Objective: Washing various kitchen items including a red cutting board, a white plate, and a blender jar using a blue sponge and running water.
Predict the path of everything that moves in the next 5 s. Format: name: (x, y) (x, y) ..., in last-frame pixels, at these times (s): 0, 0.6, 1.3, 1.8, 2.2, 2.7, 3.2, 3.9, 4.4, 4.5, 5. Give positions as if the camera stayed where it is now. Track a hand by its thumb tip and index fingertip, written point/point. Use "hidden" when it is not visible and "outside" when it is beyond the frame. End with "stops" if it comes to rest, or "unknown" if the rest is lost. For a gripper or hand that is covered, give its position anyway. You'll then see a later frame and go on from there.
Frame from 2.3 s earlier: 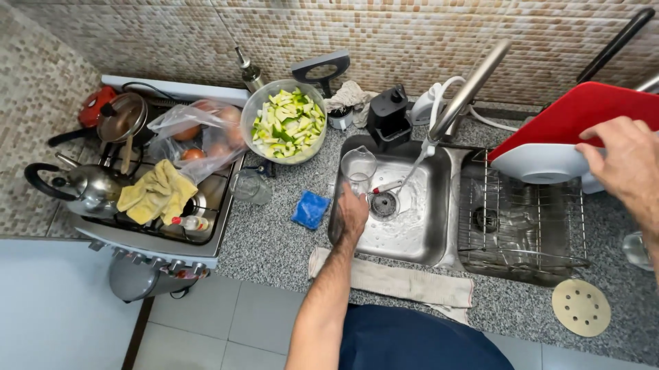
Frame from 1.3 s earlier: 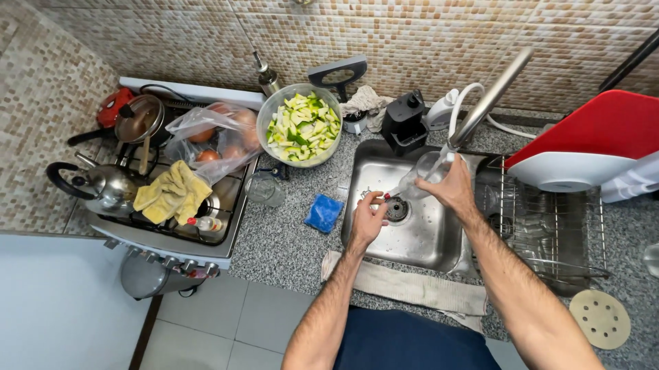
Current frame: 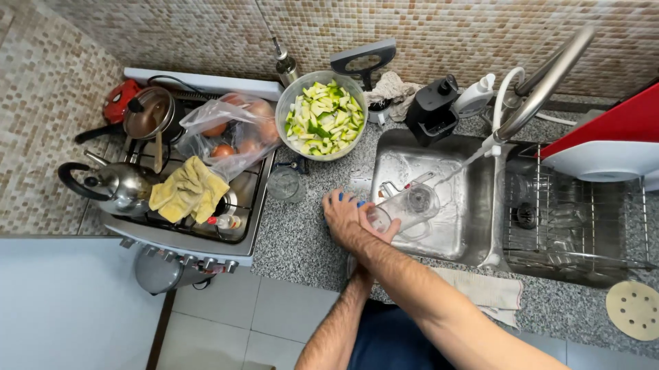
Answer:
clear plastic blender jar: (406, 209) (415, 209) (424, 207) (436, 205) (436, 202) (446, 209) (458, 228) (452, 213) (445, 216) (450, 223) (436, 196)
blue sponge: (348, 199) (453, 212) (458, 213) (471, 209) (475, 207) (489, 213) (487, 223) (494, 218) (476, 222) (455, 227) (451, 219)
left hand: (406, 220)/(385, 192) (385, 201)/(375, 184) (383, 181)/(372, 181) (423, 213)/(402, 187) (406, 199)/(388, 183) (434, 224)/(405, 197) (428, 258)/(433, 269) (431, 223)/(421, 194) (418, 220)/(412, 192) (426, 225)/(421, 196) (428, 182)/(398, 178)
right hand: (338, 219)/(332, 195) (478, 192)/(456, 195) (494, 196)/(462, 199) (476, 180)/(465, 207) (476, 187)/(467, 206) (495, 188)/(479, 214) (470, 184)/(479, 219) (523, 188)/(495, 216) (538, 198)/(476, 198) (488, 215)/(472, 208) (430, 231)/(438, 222)

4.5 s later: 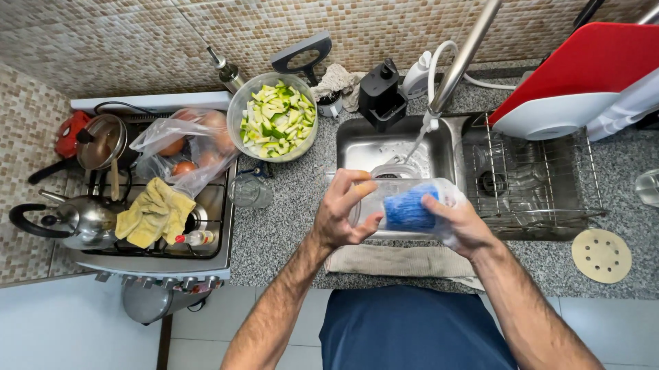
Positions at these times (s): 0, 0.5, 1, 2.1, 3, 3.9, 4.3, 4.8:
clear plastic blender jar: (402, 205) (383, 181) (374, 178) (415, 175) (420, 173) (403, 161) (402, 164) (393, 157)
blue sponge: (411, 208) (404, 200) (381, 187) (383, 146) (389, 142) (382, 132) (380, 135) (370, 140)
left hand: (378, 210)/(370, 184) (371, 170)/(351, 171) (353, 165)/(354, 154) (404, 171)/(390, 147) (408, 170)/(392, 142) (331, 153)/(348, 120) (362, 165)/(359, 126) (406, 156)/(362, 136)
right hand: (433, 190)/(421, 187) (381, 215)/(390, 205) (429, 211)/(393, 186) (449, 192)/(435, 185) (454, 192)/(438, 181) (447, 196)/(431, 181) (450, 186)/(432, 171) (437, 185)/(419, 168)

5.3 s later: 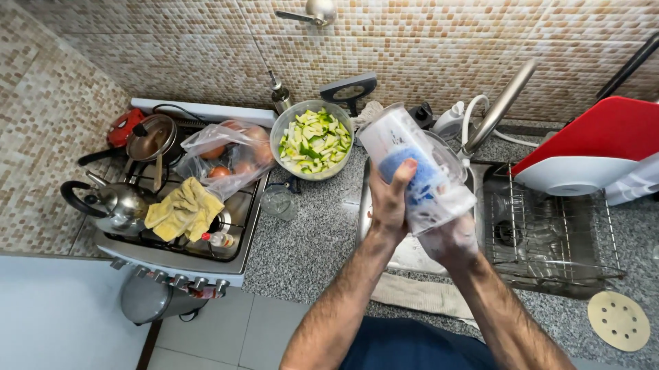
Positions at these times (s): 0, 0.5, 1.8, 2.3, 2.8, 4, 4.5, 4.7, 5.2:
clear plastic blender jar: (416, 168) (421, 170) (316, 196) (385, 192) (407, 188) (424, 200) (410, 201) (423, 195) (422, 189)
blue sponge: (409, 173) (391, 154) (344, 223) (344, 217) stops
left hand: (420, 160)/(402, 141) (420, 162)/(396, 143) (342, 184)/(284, 170) (402, 207)/(366, 181) (415, 202)/(393, 174) (409, 198)/(404, 193) (429, 221)/(431, 204) (428, 239)/(431, 222) (394, 248)/(398, 237)
right hand: (470, 210)/(453, 190) (446, 183)/(426, 157) (370, 224)/(370, 218) (430, 156)/(418, 160) (420, 165)/(418, 172) (445, 206)/(451, 210) (433, 187)/(427, 209) (442, 194)/(438, 208) (444, 188)/(447, 201)

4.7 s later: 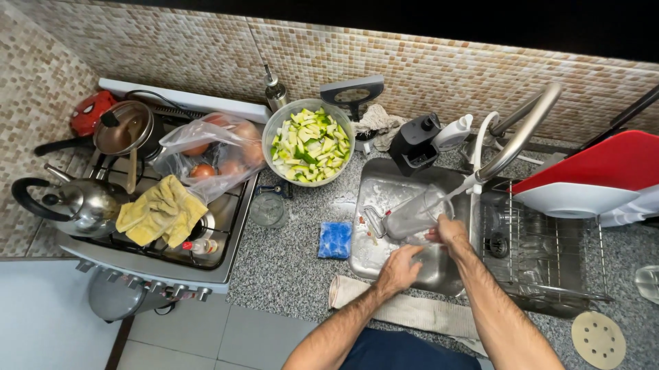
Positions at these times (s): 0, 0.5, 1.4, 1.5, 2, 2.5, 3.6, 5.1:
clear plastic blender jar: (417, 215) (417, 209) (438, 209) (445, 206) (437, 207) (424, 205) (407, 214) (421, 202)
left hand: (422, 264)/(425, 247) (386, 274)/(390, 261) (440, 181)/(447, 184) (445, 178)/(449, 183) (389, 219)/(393, 225) (400, 229)/(386, 218) (390, 241)/(388, 233) (410, 212)/(399, 201)
right hand: (437, 217)/(431, 229) (440, 211)/(441, 224) (455, 199)/(447, 215) (455, 200)/(447, 216) (454, 216)/(449, 231) (449, 209)/(446, 223) (437, 182)/(419, 206) (428, 200)/(434, 180)

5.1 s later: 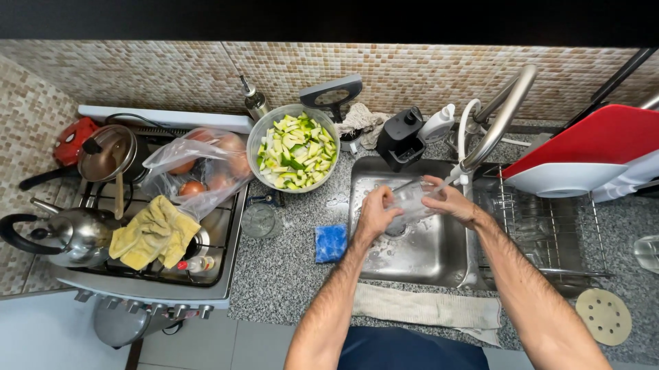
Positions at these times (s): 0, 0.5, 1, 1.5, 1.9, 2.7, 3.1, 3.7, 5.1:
clear plastic blender jar: (414, 200) (409, 204) (415, 203) (421, 199) (416, 215) (387, 248) (414, 239) (616, 222) (565, 250)
left hand: (404, 210)/(392, 200) (405, 233)/(403, 220) (387, 247)/(385, 237) (389, 228)/(385, 228) (416, 195)/(387, 185) (400, 266)/(381, 227) (422, 264)/(416, 219) (454, 285)/(449, 261) (402, 310)/(398, 293)
right hand: (421, 198)/(426, 177) (412, 196)/(429, 180) (413, 217)/(427, 184) (422, 209)/(446, 181) (435, 235)/(452, 206) (410, 195)/(413, 183) (436, 269)/(433, 216) (606, 221)/outside (572, 250)/(584, 235)

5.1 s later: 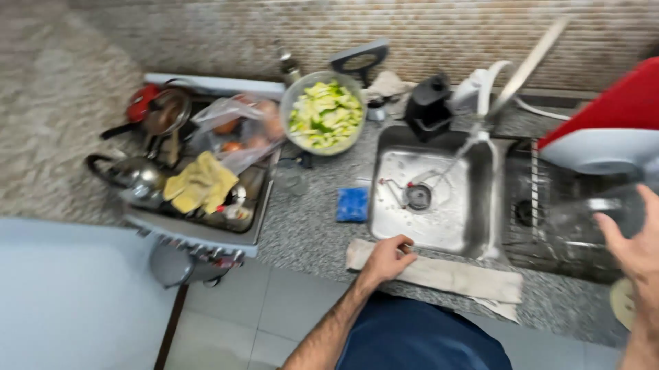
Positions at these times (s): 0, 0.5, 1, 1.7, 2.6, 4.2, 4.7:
clear plastic blender jar: (595, 218) hidden hidden hidden hidden (587, 165) (587, 165)
small saucepan with glass lid: (167, 111) (167, 111) (167, 111) (167, 111) (299, 174) (384, 199) (360, 229)
wooden spoon: (173, 147) (173, 147) (173, 147) (173, 147) (318, 188) (541, 205) (476, 192)
left hand: (412, 259)/(410, 246) (391, 250)/(389, 239) (392, 238)/(393, 229) (225, 186)/(219, 180) (261, 199)/(254, 198) (355, 242)/(343, 244) (335, 276)/(325, 274)

